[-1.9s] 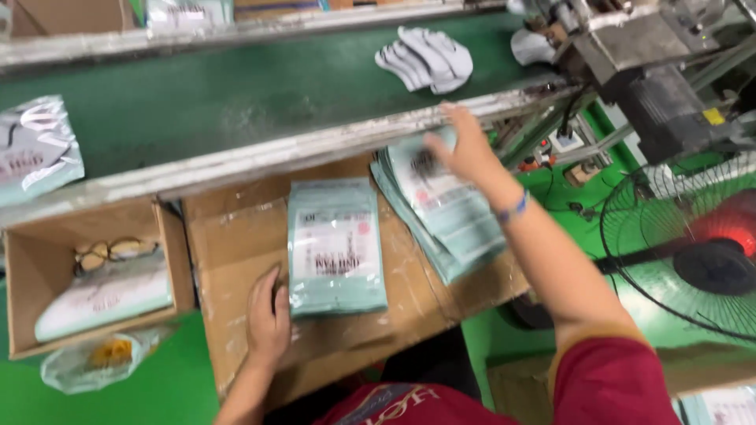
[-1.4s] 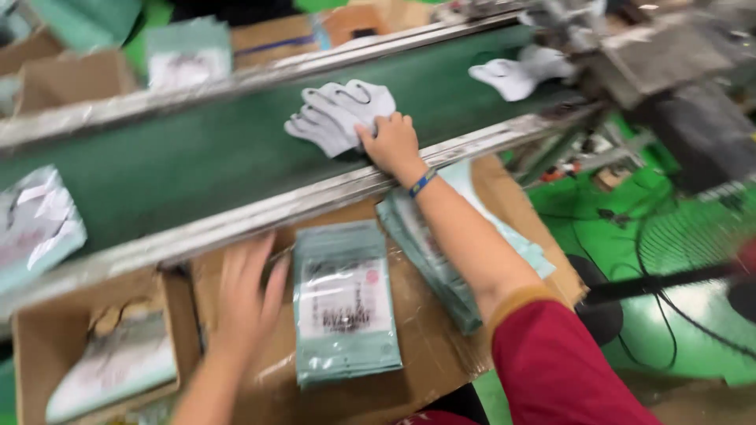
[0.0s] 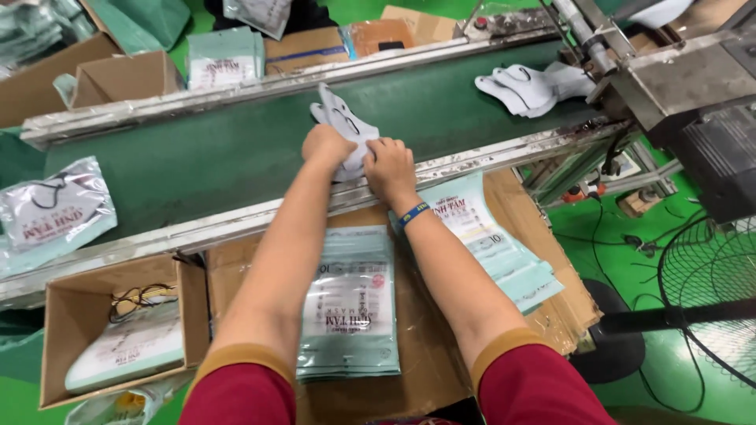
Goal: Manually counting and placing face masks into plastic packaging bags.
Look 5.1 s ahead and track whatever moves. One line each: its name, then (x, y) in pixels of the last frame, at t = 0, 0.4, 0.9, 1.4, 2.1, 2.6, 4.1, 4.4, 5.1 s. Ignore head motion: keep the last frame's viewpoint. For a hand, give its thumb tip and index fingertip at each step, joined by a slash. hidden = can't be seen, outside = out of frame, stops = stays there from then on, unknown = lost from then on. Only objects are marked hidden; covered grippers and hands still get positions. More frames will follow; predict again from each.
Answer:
stack of grey face masks: (345, 132) (328, 184) (280, 401) (278, 407) outside outside hidden (286, 375) outside
grey face mask with black loops: hidden hidden hidden hidden hidden hidden (538, 82) (521, 95) (322, 399)
left hand: (357, 143)/(333, 142) (331, 214)/(330, 185) outside/(250, 355) (292, 410)/(267, 367) unknown
right hand: (368, 151)/(368, 141) (409, 161)/(352, 178) (324, 383)/(316, 369) (310, 376)/(293, 370) outside outside (523, 108)/(523, 112) (525, 107)/(526, 110) (381, 406)/(347, 400)

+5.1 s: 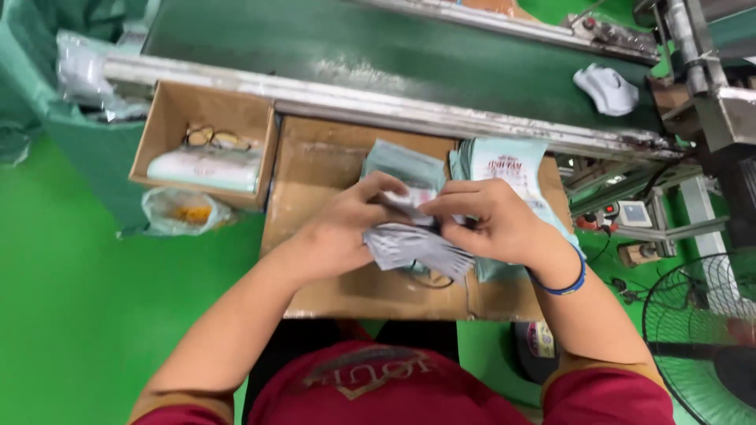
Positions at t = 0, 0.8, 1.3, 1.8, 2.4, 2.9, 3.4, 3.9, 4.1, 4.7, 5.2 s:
stack of grey face masks: (416, 248) (385, 321) (392, 313) (392, 302) (359, 216) (415, 230) hidden hidden hidden hidden hidden
teal and clear plastic mask bag: (400, 209) (395, 212) (392, 210) (398, 211) (422, 201) (407, 230) (431, 305) (425, 306) (445, 289) (387, 168) outside
stack of grey face masks: hidden hidden hidden hidden (551, 94) (551, 94) (551, 94) (551, 94) (551, 94) (551, 94) (511, 75)
left hand: (396, 246)/(408, 223) (363, 330)/(379, 309) (373, 313)/(378, 293) (369, 297)/(374, 282) (363, 225)/(364, 208) (386, 260)/(388, 250) (403, 301)/(405, 287) (403, 291)/(397, 286) (405, 283)/(389, 275) (323, 160)/(327, 159) (364, 143)/(357, 132)
right hand: (448, 227)/(425, 212) (406, 253)/(404, 243) (403, 252)/(403, 249) (399, 230)/(387, 222) (387, 224)/(388, 197) (388, 277)/(384, 240) (430, 293)/(426, 280) (451, 286)/(448, 282) (476, 258)/(471, 254) (492, 169)/(494, 158) (510, 90)/(527, 88)

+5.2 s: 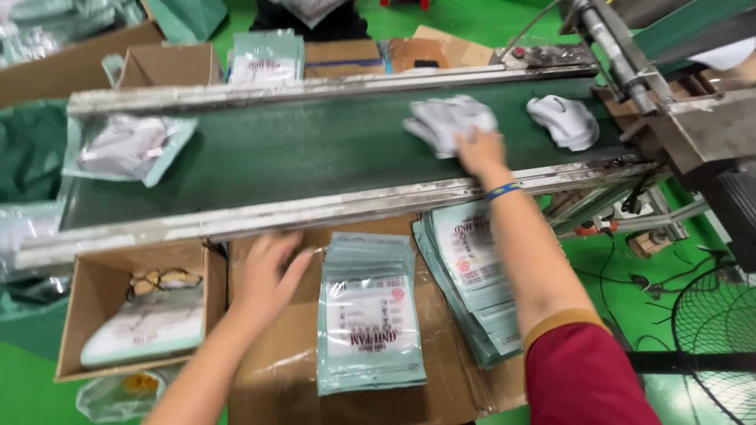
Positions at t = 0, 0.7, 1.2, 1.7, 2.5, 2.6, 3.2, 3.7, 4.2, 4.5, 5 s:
stack of grey face masks: (450, 123) (356, 147) (264, 374) (262, 410) outside outside outside (315, 362) hidden hidden hidden
teal and clear plastic mask bag: (369, 321) (369, 321) (369, 321) (369, 321) (369, 321) (367, 305) (362, 315) (373, 319) outside outside outside
left hand: (307, 250)/(299, 237) (363, 174)/(335, 129) (280, 388)/(256, 327) (283, 405)/(264, 357) outside outside/(285, 394) (370, 424)/(377, 397) (336, 346)/(336, 330) outside outside outside
right hand: (455, 133)/(474, 124) (393, 168)/(398, 149) (310, 371)/(295, 340) (309, 389)/(291, 371) (385, 367)/(374, 350) (392, 354)/(385, 340) (368, 337)/(355, 329) (348, 354)/(336, 325) outside (418, 403)/(407, 390) (434, 386)/(425, 379)

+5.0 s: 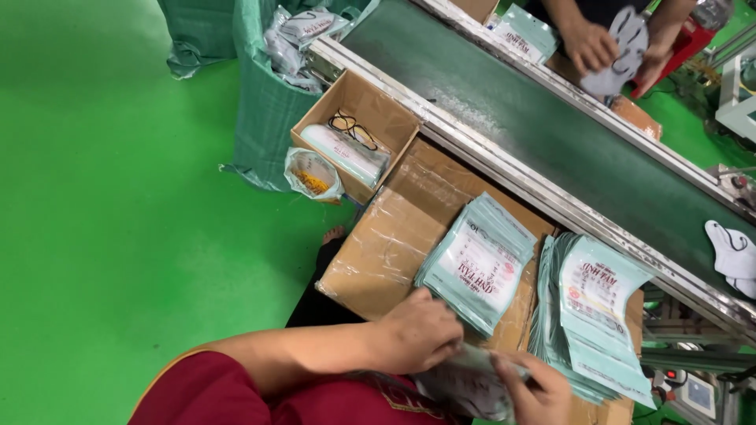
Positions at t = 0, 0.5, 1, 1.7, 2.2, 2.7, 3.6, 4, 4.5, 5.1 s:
teal and clear plastic mask bag: (467, 384) (470, 379) (511, 193) (380, 96) (373, 100) (365, 103) (401, 23) (389, 31) stops
stack of grey face masks: (732, 256) (732, 256) (732, 256) (732, 256) (732, 256) (732, 256) (732, 256) (732, 256) (732, 256) (529, 161)
left hand: (456, 352)/(451, 345) (475, 384)/(462, 360) (445, 174)/(445, 176) (425, 258)/(431, 239) (361, 91)/(331, 54) (362, 78)/(335, 31) (422, 53)/(412, 20) (596, 151)/(608, 109) (412, 239)/(418, 218) (536, 164)/(501, 147)
right hand: (494, 367)/(491, 357) (534, 383)/(517, 372) (609, 381)/(596, 371) (503, 324)/(509, 307) (501, 321)/(499, 307) (495, 317)/(495, 309) (497, 318)/(497, 309) (513, 327)/(504, 314) (698, 245)/(723, 248) (570, 184)/(578, 189)

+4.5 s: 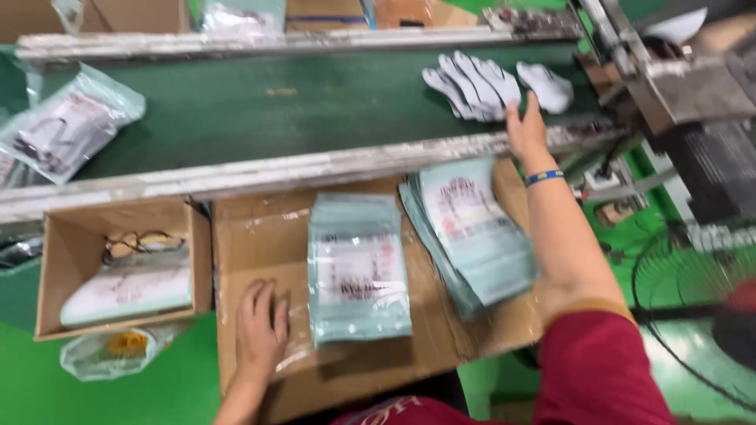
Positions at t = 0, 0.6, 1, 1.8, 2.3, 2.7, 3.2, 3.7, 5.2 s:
stack of grey face masks: (472, 87) (344, 123) (368, 97) (295, 340) (304, 358) outside (390, 382) (387, 378) (379, 411)
teal and clear plastic mask bag: (359, 277) (359, 277) (359, 277) (359, 277) (359, 277) (359, 277) (362, 264) (369, 273) (366, 414)
left hand: (284, 306)/(272, 284) (332, 149)/(294, 154) (374, 118)/(339, 100) (297, 374)/(273, 311) (298, 374)/(282, 334) outside (381, 380)/(378, 362) (366, 381)/(373, 356) outside/(384, 419)
right hand: (506, 106)/(524, 92) (378, 136)/(389, 133) (379, 133)/(386, 131) (330, 360)/(314, 327) (316, 373)/(306, 345) (358, 358)/(342, 349) (379, 305)/(381, 301) (375, 290)/(357, 283) outside/(369, 396)

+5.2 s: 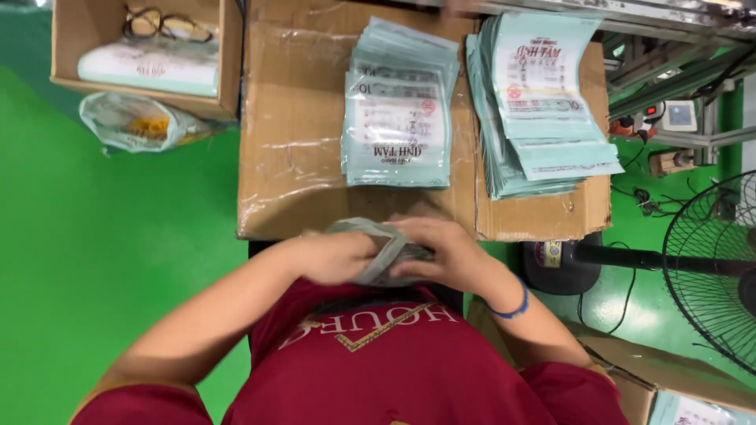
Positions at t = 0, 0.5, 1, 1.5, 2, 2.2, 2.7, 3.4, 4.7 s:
teal and clear plastic mask bag: (384, 250) (401, 260) (420, 256) (411, 258) outside outside stops
small stack of teal packaging bags: (399, 109) (399, 109) (399, 109) (399, 109) (399, 109) (399, 109) (391, 100) (414, 99) (407, 109)
left hand: (392, 268)/(400, 260) (387, 250)/(384, 238) (396, 254)/(397, 227) (376, 246)/(366, 237) outside (316, 64)/(313, 40) (346, 130)/(312, 102) outside (319, 148)/(318, 133)
right hand: (396, 269)/(390, 236) (413, 245)/(403, 237) (434, 249)/(426, 236) (464, 240)/(448, 230) outside outside (456, 124)/(479, 82) (470, 156)/(469, 126) outside

